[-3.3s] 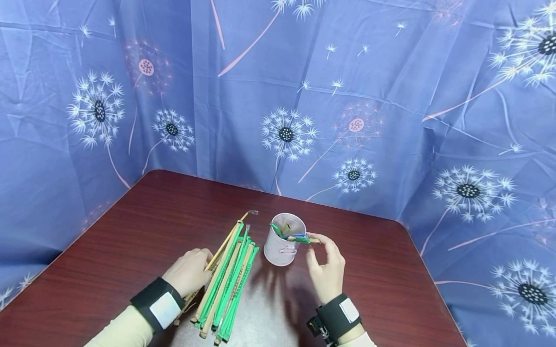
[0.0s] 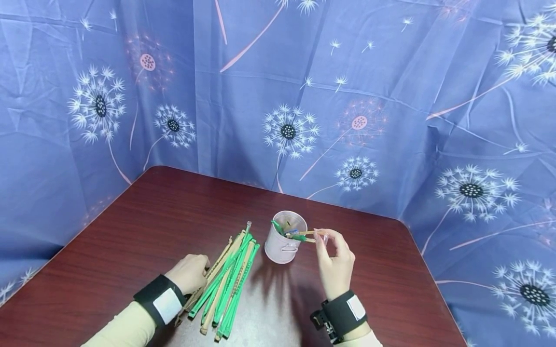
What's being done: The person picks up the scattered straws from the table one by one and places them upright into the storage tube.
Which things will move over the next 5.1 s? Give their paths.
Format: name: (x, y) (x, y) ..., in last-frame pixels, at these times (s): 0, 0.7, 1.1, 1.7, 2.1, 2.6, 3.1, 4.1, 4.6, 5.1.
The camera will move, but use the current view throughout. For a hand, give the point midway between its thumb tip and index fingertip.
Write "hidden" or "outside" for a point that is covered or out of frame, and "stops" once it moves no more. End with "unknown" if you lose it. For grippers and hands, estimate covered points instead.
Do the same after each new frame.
brown paper-wrapped straw: (214, 268) (223, 256) (242, 242) (264, 258) (275, 247) (310, 224) (311, 231) (301, 235) hidden hidden
brown paper-wrapped straw: hidden hidden hidden hidden hidden (221, 262) (221, 263) (233, 252) (244, 233) (266, 244)
left hand: (208, 273) (224, 260) (242, 252) (258, 261) (244, 242) (219, 268) (210, 278) (215, 274) (235, 260) (250, 257)
right hand: (321, 233) (323, 234) (330, 230) (287, 255) (305, 250) (340, 229) (332, 229) (312, 235) (327, 225) (304, 231)

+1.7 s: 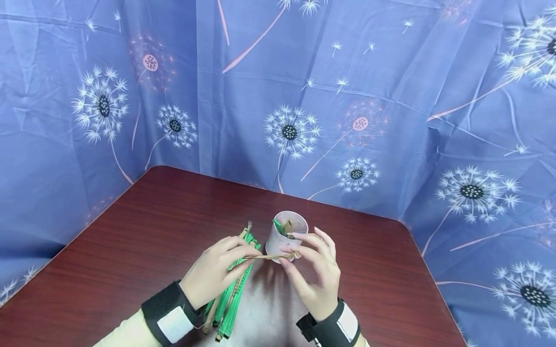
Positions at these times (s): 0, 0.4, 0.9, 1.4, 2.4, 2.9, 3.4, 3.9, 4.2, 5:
brown paper-wrapped straw: (266, 257) (277, 246) (311, 224) (312, 231) (302, 235) hidden hidden hidden hidden hidden
brown paper-wrapped straw: hidden hidden (222, 262) (222, 262) (235, 252) (246, 232) (267, 243) (274, 242) (295, 223) (308, 227)
left hand: (260, 261) (246, 242) (220, 268) (211, 277) (216, 273) (236, 259) (251, 256) (253, 252) (238, 262) (221, 288)
right hand: (289, 254) (306, 249) (341, 228) (333, 229) (313, 235) (328, 225) (306, 231) (303, 240) (325, 235) (327, 228)

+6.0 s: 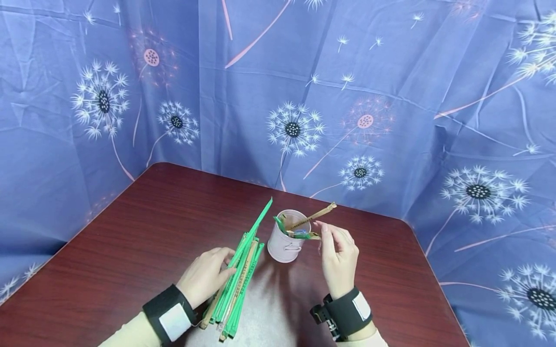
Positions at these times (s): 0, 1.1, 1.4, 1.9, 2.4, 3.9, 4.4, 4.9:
green wrapped straw: (248, 240) (279, 247) (291, 235) (315, 219) (308, 229) (307, 233) hidden hidden
brown paper-wrapped straw: hidden hidden (228, 274) (228, 274) (225, 279) (253, 241) (268, 249) (272, 253)
left hand: (239, 264) (256, 262) (245, 249) (233, 286) (225, 292) (239, 266) (249, 264) (255, 266)
right hand: (324, 225) (312, 236) (326, 234) (346, 231) (331, 228) (315, 224) (303, 232) (296, 245)

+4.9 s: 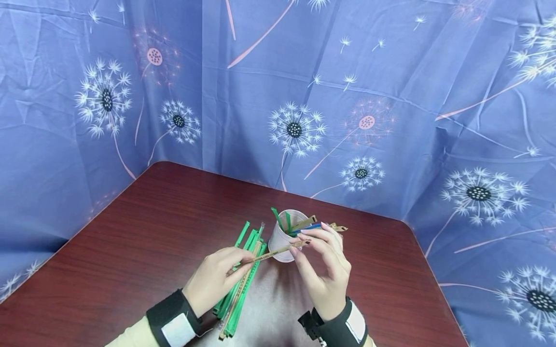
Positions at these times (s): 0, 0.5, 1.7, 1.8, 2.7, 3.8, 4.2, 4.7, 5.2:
brown paper-wrapped straw: (275, 253) (299, 236) (304, 233) (304, 234) hidden hidden hidden hidden hidden
green wrapped straw: hidden hidden (237, 271) (238, 271) (262, 240) (301, 237) (309, 230) (310, 230) (315, 229)
left hand: (256, 265) (244, 279) (232, 296) (229, 295) (245, 276) (242, 289) (238, 292) (232, 297) (232, 295)
right hand: (298, 244) (328, 237) (312, 235) (311, 235) (310, 228) (323, 233) (333, 228) (337, 226) (341, 226)

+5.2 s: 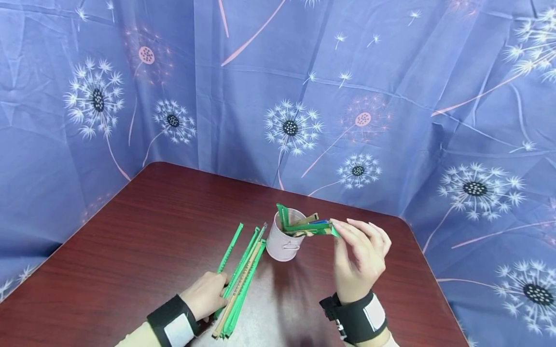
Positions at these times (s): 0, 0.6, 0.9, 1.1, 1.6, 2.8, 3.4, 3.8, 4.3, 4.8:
green wrapped straw: (311, 228) (297, 230) (293, 231) (295, 229) (295, 229) (295, 229) hidden hidden hidden hidden
green wrapped straw: (241, 265) (251, 254) (250, 252) (246, 243) (257, 236) (294, 235) (299, 233) (303, 230) (294, 231) (289, 231)
left hand: (229, 296) (235, 291) (234, 288) (234, 281) (244, 268) (236, 281) (232, 296) (228, 296) (225, 297) (230, 288)
right hand: (338, 224) (312, 231) (309, 231) (311, 228) (306, 226) (329, 229) (326, 231) (332, 231) (310, 230) (301, 232)

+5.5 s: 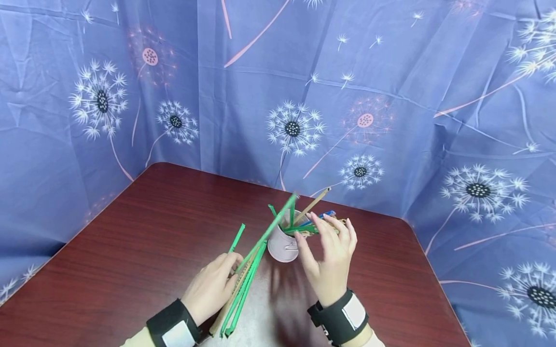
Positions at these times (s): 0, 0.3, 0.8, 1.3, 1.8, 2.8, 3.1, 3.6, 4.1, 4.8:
green straw in clear wrapper: (266, 235) (279, 246) (284, 244) (309, 229) (315, 230) (308, 228) (305, 230) (304, 224) stops
green wrapped straw: (230, 252) (230, 252) (230, 252) (230, 252) (226, 256) (236, 253) (243, 247) (253, 232) (270, 244) (276, 260)
left hand: (243, 271) (247, 272) (240, 268) (223, 280) (220, 279) (226, 272) (233, 272) (239, 260) (248, 267) (251, 271)
right hand: (307, 224) (318, 227) (328, 231) (345, 234) (351, 230) (333, 222) (324, 224) (322, 221) (315, 228) (301, 254)

